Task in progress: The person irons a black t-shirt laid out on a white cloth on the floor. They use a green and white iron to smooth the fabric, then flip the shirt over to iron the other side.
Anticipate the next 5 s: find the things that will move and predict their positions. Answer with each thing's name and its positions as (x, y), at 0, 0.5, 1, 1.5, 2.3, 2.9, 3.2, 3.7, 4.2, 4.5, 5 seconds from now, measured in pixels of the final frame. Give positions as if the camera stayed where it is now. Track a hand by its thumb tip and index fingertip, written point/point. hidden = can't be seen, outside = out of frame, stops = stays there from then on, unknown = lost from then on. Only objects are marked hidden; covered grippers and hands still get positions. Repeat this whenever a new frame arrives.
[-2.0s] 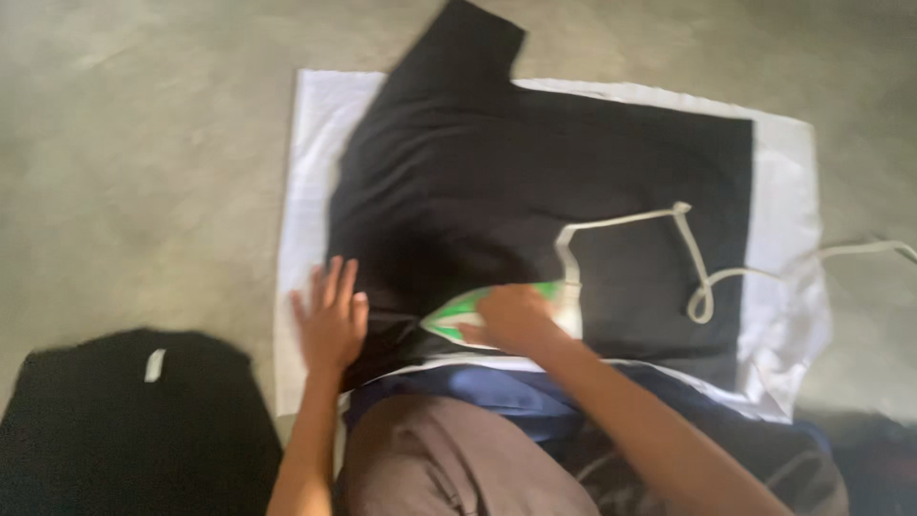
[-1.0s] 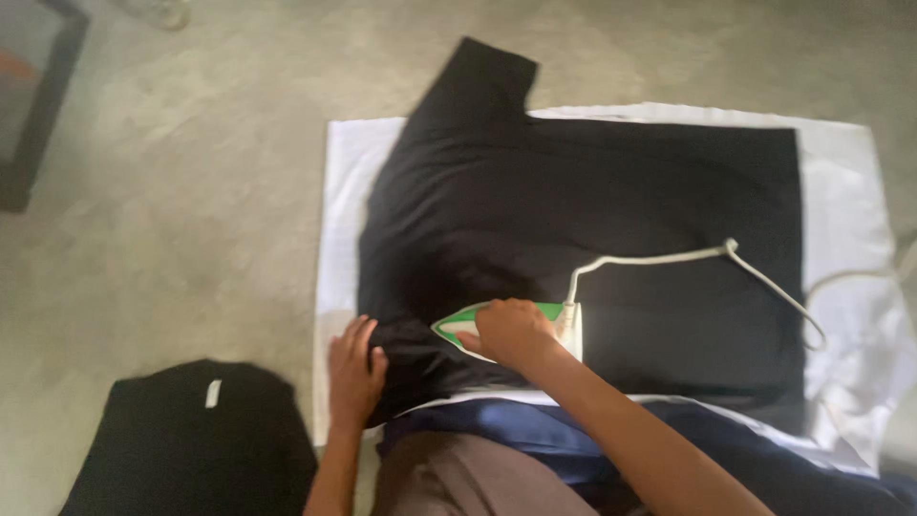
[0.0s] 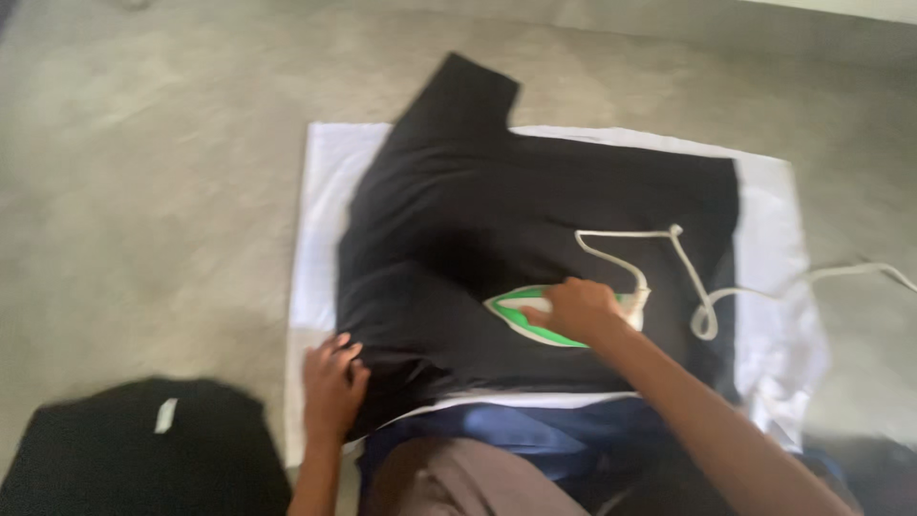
green and white iron: (566, 315) (761, 334) (497, 314) (676, 356) (655, 355) (506, 301) (516, 258) (513, 274) (646, 308) (511, 301) (669, 328)
left hand: (358, 364)/(358, 349) (336, 356)/(343, 352) (388, 343)/(378, 308) (388, 343)/(374, 306) (385, 343)/(372, 305) stops
right hand: (520, 310)/(551, 308) (731, 324)/(746, 321) (440, 322)/(467, 319) (637, 369)/(669, 365) (611, 372)/(641, 361) (458, 291)/(490, 295) (474, 256)/(502, 245) (463, 272)/(487, 268) (602, 314)/(642, 313) (459, 305)/(483, 308) (625, 332)/(662, 333)

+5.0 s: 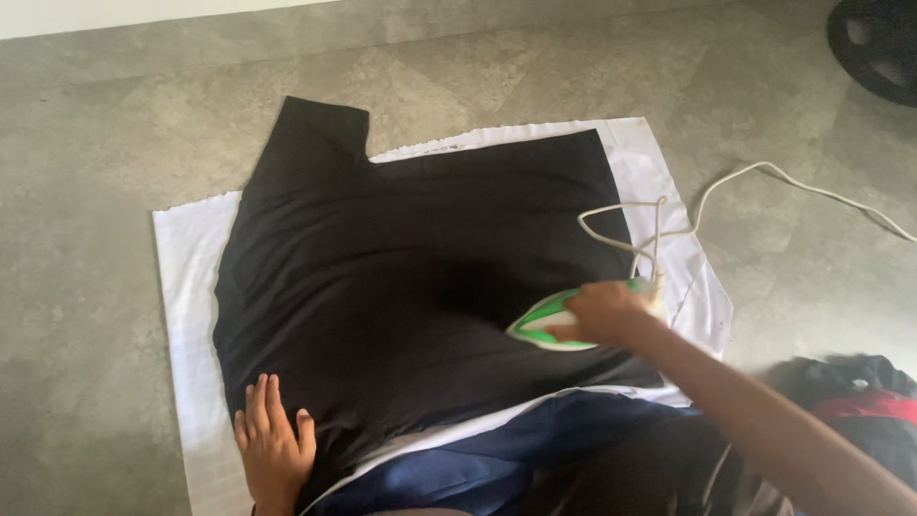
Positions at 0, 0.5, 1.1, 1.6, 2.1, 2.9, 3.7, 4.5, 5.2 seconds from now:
green and white iron: (585, 315) (535, 257) (595, 224) (571, 224) (362, 280) (391, 316) (417, 319) (473, 247) (386, 334)
right hand: (542, 332)/(582, 320) (491, 233)/(531, 249) (558, 184)/(595, 203) (547, 215)/(575, 214) (304, 270)/(356, 272) (343, 328)/(394, 318) (380, 326)/(419, 309) (433, 232)/(476, 234) (322, 358)/(355, 344)

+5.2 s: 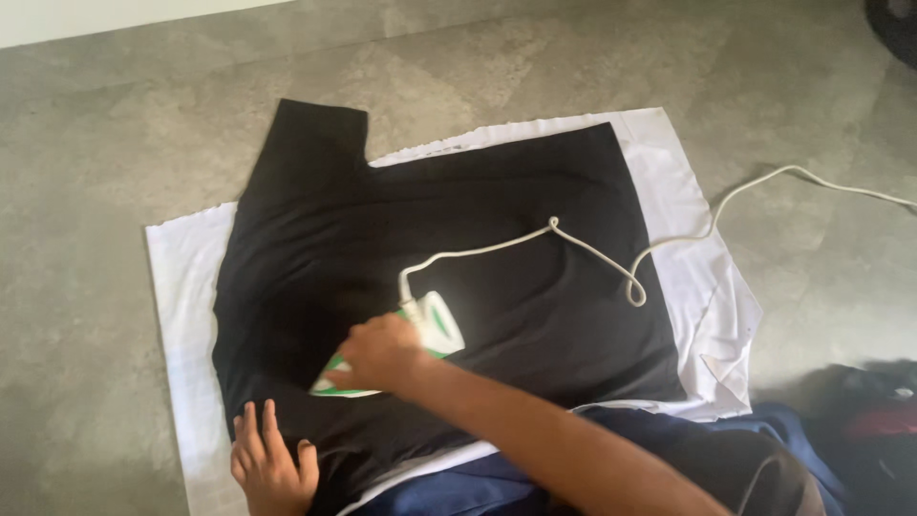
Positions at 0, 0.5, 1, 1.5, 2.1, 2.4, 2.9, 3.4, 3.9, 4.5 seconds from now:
green and white iron: (390, 351) (544, 322) (472, 351) (512, 352) (417, 236) (412, 235) (350, 267) (292, 265) (333, 305) (490, 301)
right hand: (323, 380)/(358, 362) (507, 328)/(549, 322) (422, 366)/(470, 361) (478, 370)/(517, 350) (373, 215)/(423, 214) (366, 211)/(418, 213) (301, 262)/(352, 250) (235, 264)/(285, 244) (285, 313)/(335, 284) (451, 306)/(494, 292)

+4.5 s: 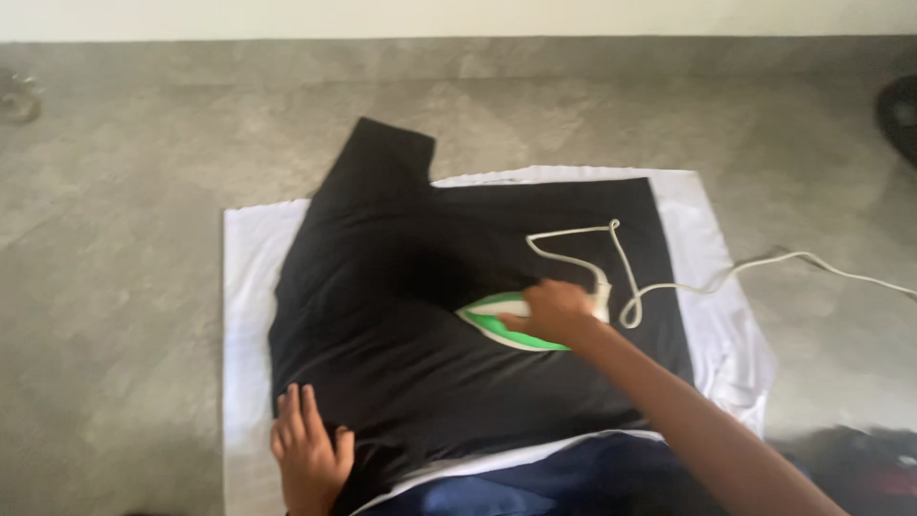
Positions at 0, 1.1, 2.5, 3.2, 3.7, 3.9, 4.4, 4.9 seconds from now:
green and white iron: (533, 320) (642, 367) (438, 263) (444, 253) (577, 280) (552, 294) (416, 321) (593, 332)
left hand: (345, 432)/(305, 391) (337, 430)/(302, 388) (330, 431)/(291, 395) (327, 430)/(293, 394) (337, 431)/(298, 391) stops
right hand: (498, 318)/(535, 313) (609, 361)/(649, 375) (388, 247)/(410, 260) (397, 230)/(421, 244) (548, 258)/(583, 276) (517, 273)/(553, 290) (364, 313)/(396, 321) (556, 317)/(592, 331)

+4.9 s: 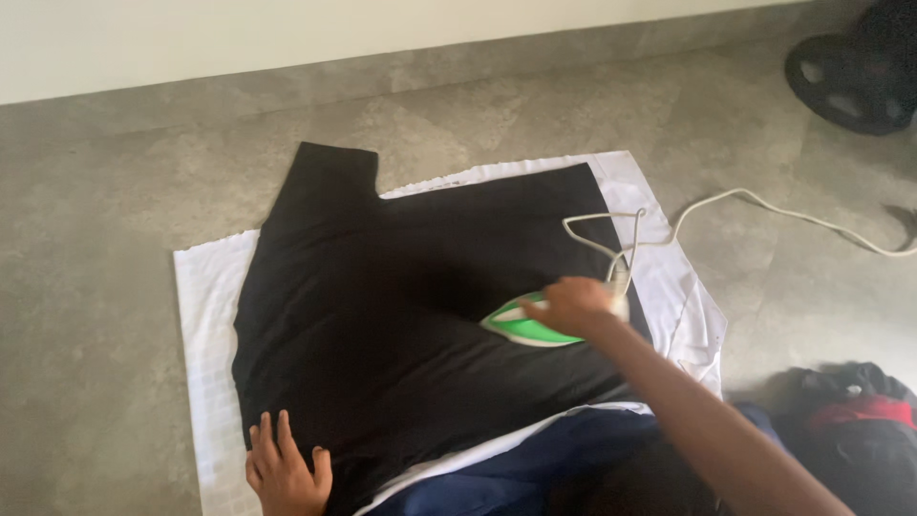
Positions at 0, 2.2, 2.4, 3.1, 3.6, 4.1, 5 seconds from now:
green and white iron: (555, 315) (706, 234) stops
black t-shirt: (437, 315) (437, 315) (437, 315) (454, 283) (454, 311) (478, 378) (433, 282)
left hand: (319, 449)/(282, 413) (297, 445)/(230, 427) (340, 504)/(284, 446) (319, 416)/(313, 415) outside/(322, 476) outside (295, 391)/(252, 372)
right hand: (516, 306)/(554, 315) (632, 332)/(635, 321) (569, 403)/(563, 395) (571, 360)/(568, 356) (627, 381)/(580, 349) (619, 414)/(586, 402) (606, 317)/(630, 293)

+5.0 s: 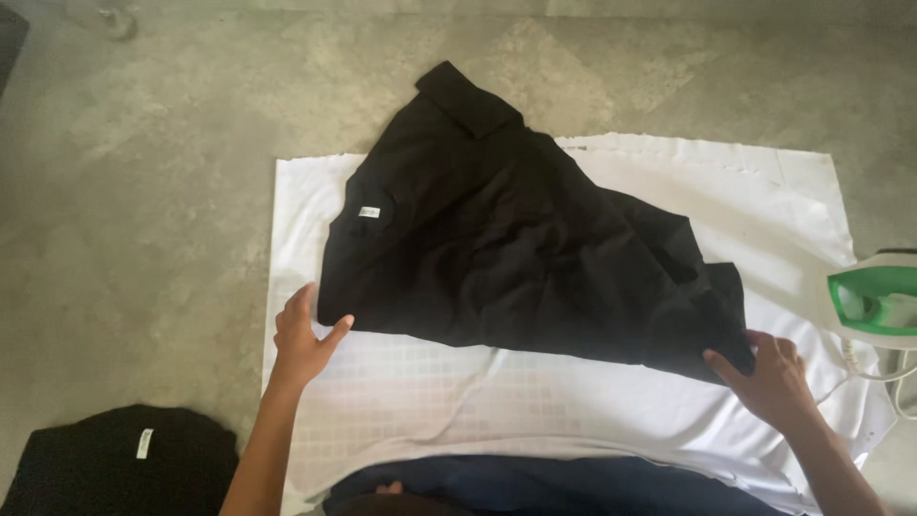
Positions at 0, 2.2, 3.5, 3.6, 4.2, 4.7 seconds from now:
black t-shirt: (516, 251) (496, 352) (528, 374) (528, 374) (543, 369) (521, 368)
left hand: (351, 320)/(319, 289) (279, 427)/(273, 432) (296, 389)/(272, 389) (328, 342)/(311, 320) (413, 198)/(428, 161) (377, 241)/(344, 208)
right hand: (709, 354)/(749, 334) (704, 343)/(722, 332) (759, 392)/(777, 382) (746, 354)/(763, 344) (726, 325)/(761, 310) (710, 282)/(736, 274)

